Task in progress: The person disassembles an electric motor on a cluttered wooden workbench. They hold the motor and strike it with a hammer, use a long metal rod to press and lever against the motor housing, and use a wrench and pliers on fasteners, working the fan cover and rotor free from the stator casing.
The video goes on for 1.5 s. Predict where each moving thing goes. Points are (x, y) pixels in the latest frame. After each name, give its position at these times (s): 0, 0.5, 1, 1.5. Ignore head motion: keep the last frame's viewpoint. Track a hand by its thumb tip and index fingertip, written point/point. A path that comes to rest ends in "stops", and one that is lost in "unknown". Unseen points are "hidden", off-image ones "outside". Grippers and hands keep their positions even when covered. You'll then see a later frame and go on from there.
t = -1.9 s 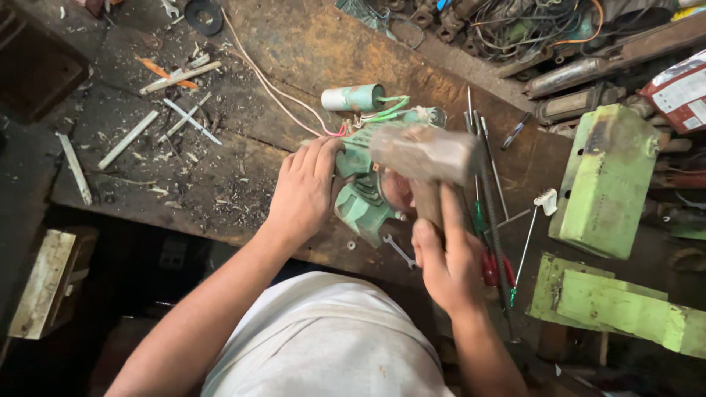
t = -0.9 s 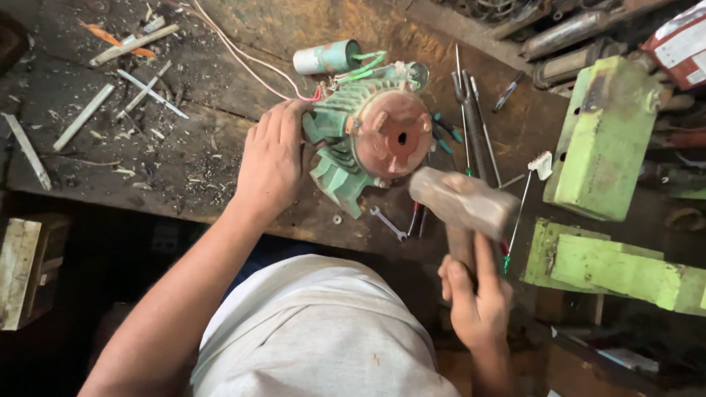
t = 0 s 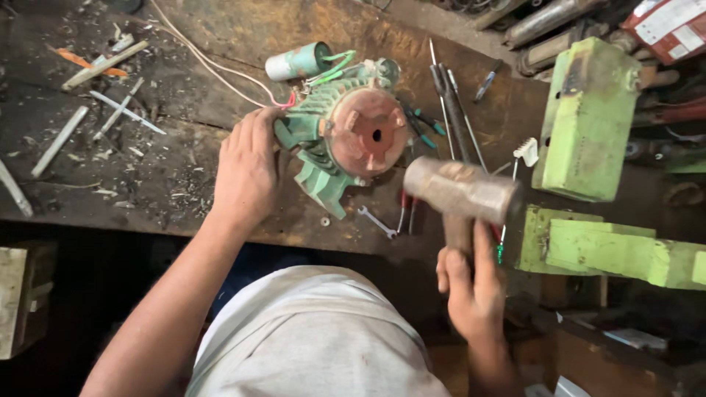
wooden-handled hammer: (460, 221) (454, 181) (468, 177) (427, 108)
right hand: (453, 255)/(471, 217) (460, 213)/(488, 177) (461, 207)/(482, 171) (441, 139)/(466, 97)

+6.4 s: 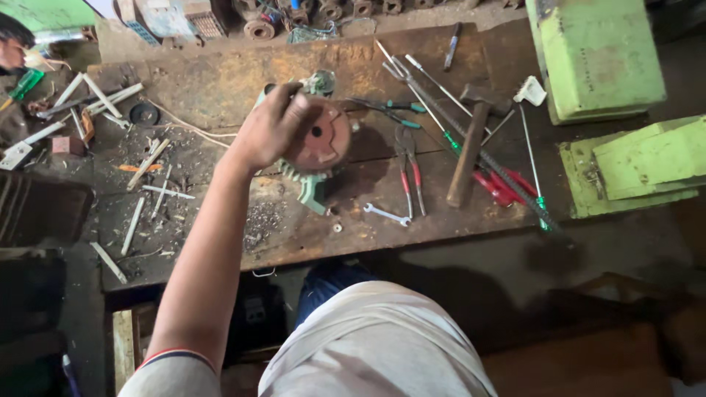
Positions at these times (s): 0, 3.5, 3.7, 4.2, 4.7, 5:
small silver open-end wrench: (387, 215) (387, 215) (387, 215) (385, 212) (391, 191) (394, 177)
left hand: (301, 92)/(295, 77) (309, 122)/(299, 104) (297, 119)/(285, 100) (235, 270)/(232, 260) (265, 253)/(262, 238) (311, 206)/(256, 170)

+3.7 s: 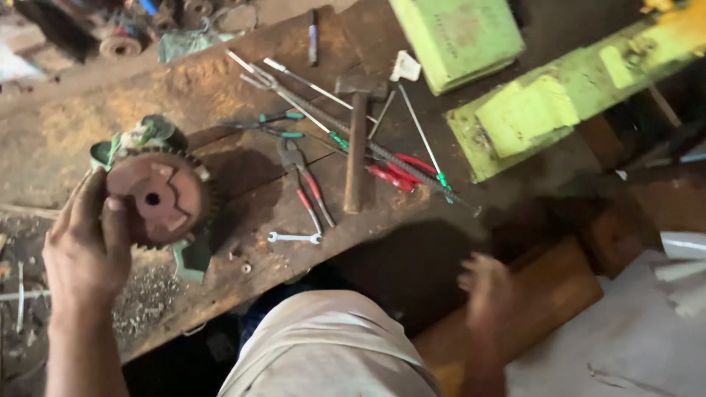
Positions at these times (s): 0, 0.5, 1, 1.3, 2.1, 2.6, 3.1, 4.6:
green electric motor with red end cover: (154, 198) (148, 195) (148, 195) (148, 195) (148, 193) (132, 199) (125, 206) (141, 202)
small silver open-end wrench: (295, 237) (290, 235) (285, 214) (282, 200) (231, 173) (234, 169) (242, 169) (266, 174)
left hand: (113, 195)/(94, 174) (120, 369)/(112, 361) (143, 345)/(132, 331) (181, 276)/(85, 267) (201, 246)/(97, 242) (196, 247)/(119, 238) (188, 246)/(174, 247) (190, 269)/(172, 269)
right hand: (485, 264)/(477, 260) (289, 239)/(289, 226) (284, 239)/(280, 228) (264, 192)/(264, 199) (208, 177)/(213, 169) (215, 186)/(222, 177) (220, 175)/(220, 168) (255, 173)/(253, 175)

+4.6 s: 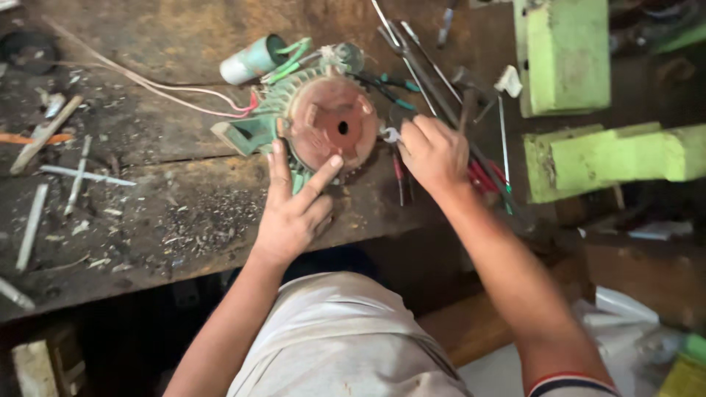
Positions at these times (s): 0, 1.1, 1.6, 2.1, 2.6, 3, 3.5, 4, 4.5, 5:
green electric motor with red end cover: (322, 124) (324, 121) (327, 122) (325, 120) (328, 119) (323, 114) (327, 107) (327, 112) (328, 124) (329, 131)
small silver open-end wrench: (397, 138) (406, 136) (351, 59) (356, 55) (359, 58) (351, 51) (367, 17) (390, 147) (327, 218) (312, 217)
left hand: (337, 206)/(327, 200) (335, 203)/(318, 201) (328, 188)/(302, 160) (326, 197)/(269, 141) (322, 197)/(264, 131) (327, 180)/(262, 143) (314, 174)/(259, 127) (318, 182)/(262, 129) (311, 228)/(288, 165) (322, 175)/(287, 127)
right hand: (406, 134)/(411, 136) (410, 132)/(416, 131) (365, 49)/(372, 53) (371, 48)/(377, 52) (367, 42)/(371, 44) (357, 34)/(361, 34) outside (390, 142)/(379, 155) (329, 200)/(314, 214) (322, 194)/(308, 209)

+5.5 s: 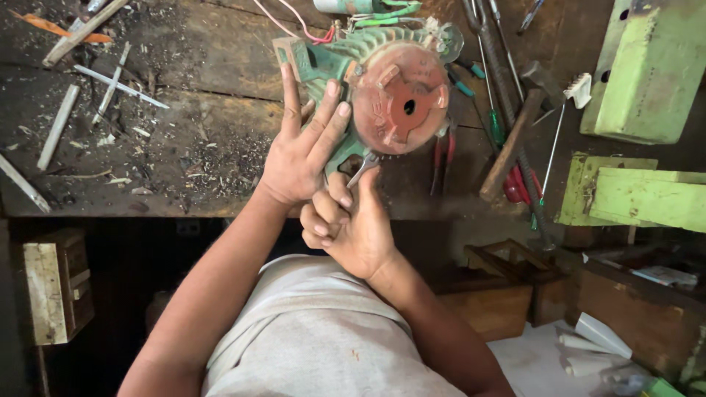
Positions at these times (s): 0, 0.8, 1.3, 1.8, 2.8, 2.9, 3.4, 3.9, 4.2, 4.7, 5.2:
small silver open-end wrench: (353, 182) (422, 193) (413, 166) (413, 169) (408, 164) (408, 165) (412, 165) (417, 162) (420, 162) (417, 172) (406, 174)
left hand: (372, 148)/(364, 79) (238, 184)/(218, 75) (307, 168)/(306, 176) (364, 178)/(359, 166) (269, 37)/outside (297, 39)/outside (360, 103)/(355, 39) (355, 75)/(356, 54) (347, 70)/(346, 58) (314, 175)/(310, 156) (286, 216)/(281, 201)
right hand: (379, 166)/(350, 209) (415, 188)/(403, 191) (404, 168)/(408, 161) (401, 168)/(406, 159) (401, 160)/(410, 156) (402, 159)/(410, 157) (406, 158)/(414, 158) (405, 161)/(413, 161) (402, 163)/(410, 163) (395, 168)/(404, 163) (392, 182)/(400, 167)

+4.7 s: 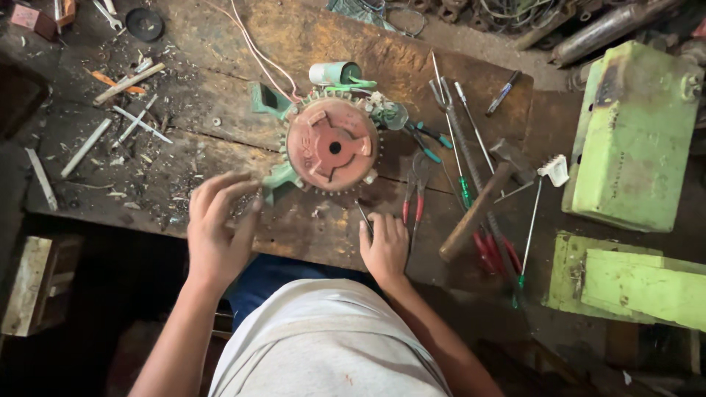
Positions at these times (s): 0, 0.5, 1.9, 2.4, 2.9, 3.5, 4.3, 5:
wooden-handled hammer: (485, 200) (485, 200) (485, 200) (485, 200) (481, 197) (503, 198) (539, 268) (528, 244)
steel chisel rod: hidden hidden hidden hidden hidden (396, 249) (424, 223) (449, 220)
left hand: (257, 204)/(253, 187) (232, 242)/(229, 227) unknown
right hand: (361, 222)/(370, 218) (359, 236)/(368, 222) (354, 265)/(368, 259) (389, 279)/(407, 276) (457, 222)/(460, 222) (492, 196)/(489, 196) (505, 265)/(514, 257) (500, 260)/(523, 232)

